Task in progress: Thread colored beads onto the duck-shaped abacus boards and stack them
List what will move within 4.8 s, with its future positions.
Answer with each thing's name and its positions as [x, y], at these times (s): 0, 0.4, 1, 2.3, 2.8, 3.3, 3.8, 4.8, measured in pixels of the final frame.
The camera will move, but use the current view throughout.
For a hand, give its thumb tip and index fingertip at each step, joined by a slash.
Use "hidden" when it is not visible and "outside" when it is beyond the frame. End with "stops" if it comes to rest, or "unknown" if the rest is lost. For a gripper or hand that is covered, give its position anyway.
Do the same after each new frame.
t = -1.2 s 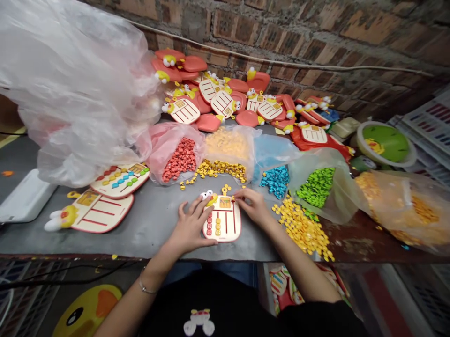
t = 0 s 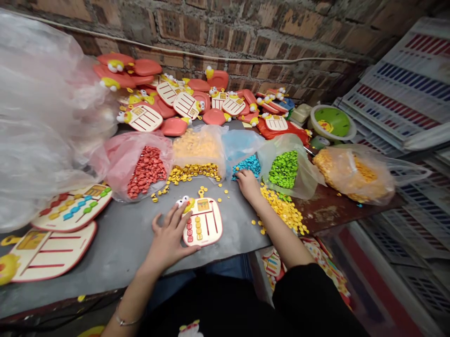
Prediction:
blue bead: hidden [227, 192] hidden hidden [212, 236] stops
blue bead: hidden hidden hidden hidden [219, 203] [216, 216] [212, 230] [212, 230]
blue bead: hidden hidden hidden hidden hidden hidden [233, 190] [219, 212]
left hand: [197, 242]/[194, 212] [198, 244]/[194, 213] [198, 244]/[194, 213] [212, 247]/[212, 214] [209, 245]/[207, 214] [214, 244]/[207, 216] stops
right hand: [239, 178]/[234, 176] [229, 194]/[226, 193] [213, 210]/[211, 215] [244, 186]/[242, 187] [219, 204]/[214, 202] [217, 213]/[214, 213] [233, 193]/[230, 192] [217, 207]/[214, 207]

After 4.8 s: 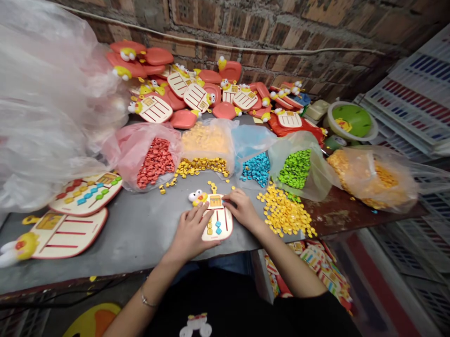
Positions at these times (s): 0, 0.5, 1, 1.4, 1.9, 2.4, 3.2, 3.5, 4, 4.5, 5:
blue bead: [226, 208] [217, 220] stops
green bead: hidden hidden hidden hidden hidden hidden hidden [286, 200] [269, 206] [251, 213] [231, 220]
right hand: [224, 203]/[221, 202] [217, 220]/[216, 213] [244, 179]/[240, 176] [222, 198]/[221, 202] [215, 215]/[211, 202] [297, 185]/[292, 183] [303, 202]/[294, 198] [282, 201]/[280, 201] [223, 201]/[219, 203] [222, 209]/[224, 212] [282, 186]/[277, 183]

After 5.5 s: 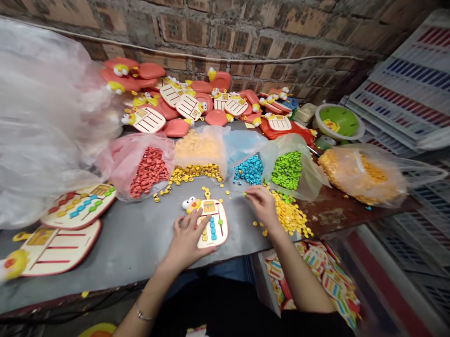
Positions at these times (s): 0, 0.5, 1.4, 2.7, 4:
green bead: [245, 194] [220, 217] [218, 222] stops
green bead: hidden hidden hidden [229, 201] [219, 216]
right hand: [248, 194]/[245, 194] [223, 214]/[224, 217] [223, 204]/[220, 205] [232, 202]/[230, 204] [230, 213]/[229, 216]

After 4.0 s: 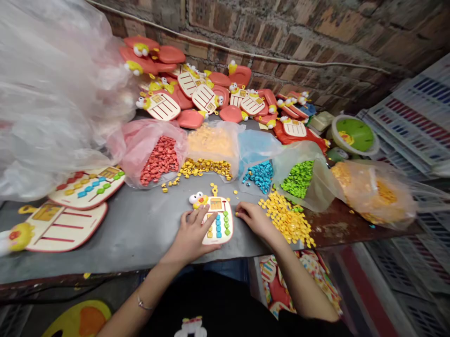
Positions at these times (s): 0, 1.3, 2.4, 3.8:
duck-shaped abacus board: [217, 221] [217, 221] [217, 221] [204, 230]
left hand: [218, 244]/[217, 214] [218, 244]/[216, 214] [219, 246]/[217, 215] [192, 228]/[202, 223]
right hand: [237, 213]/[236, 216] [231, 205]/[228, 207] [224, 207]/[223, 199] [198, 236]/[201, 228]

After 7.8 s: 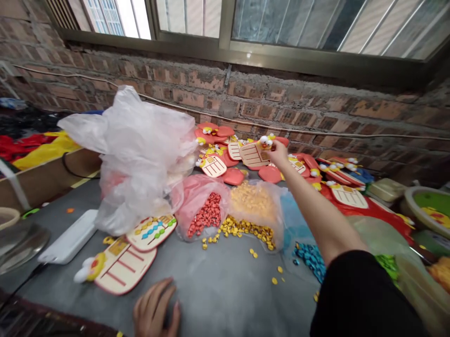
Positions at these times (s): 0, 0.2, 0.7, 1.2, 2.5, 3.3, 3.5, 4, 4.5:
duck-shaped abacus board: [255, 154] [259, 205] [242, 324] [242, 318] [245, 314] [243, 320] [241, 322] [245, 322] [246, 317]
red bead: hidden hidden hidden hidden hidden [239, 296] [228, 322] outside outside
left hand: [173, 304]/[177, 292] [174, 307]/[180, 295] outside/[231, 294] outside/[231, 275] outside/[232, 277] outside/[229, 267] outside/[229, 267] outside/[235, 285] outside/[238, 288]
right hand: [261, 153]/[265, 146] [262, 186]/[259, 175] [217, 240]/[215, 236] [216, 222]/[213, 221] [252, 275]/[250, 278] [239, 292]/[235, 281] [226, 323]/[222, 309] [201, 235]/[197, 233] [248, 260]/[244, 259]

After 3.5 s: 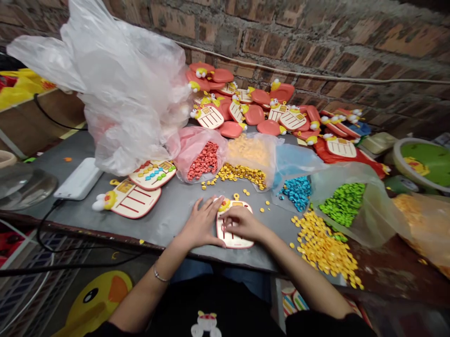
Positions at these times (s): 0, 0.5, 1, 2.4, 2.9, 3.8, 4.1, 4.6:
red bead: [224, 227] [227, 240] stops
red bead: hidden hidden [243, 191] [227, 234] stops
red bead: hidden hidden hidden hidden [245, 190] [237, 217] [228, 231] [227, 228]
left hand: [229, 246]/[225, 199] [225, 247]/[229, 211] [228, 249]/[232, 213] [229, 251]/[228, 204] stops
right hand: [222, 230]/[219, 223] [200, 177]/[196, 177] [241, 193]/[237, 192] [210, 168]/[209, 169] [245, 192]/[241, 191] [236, 217]/[232, 208] [229, 227]/[221, 214] [210, 170]/[207, 169]

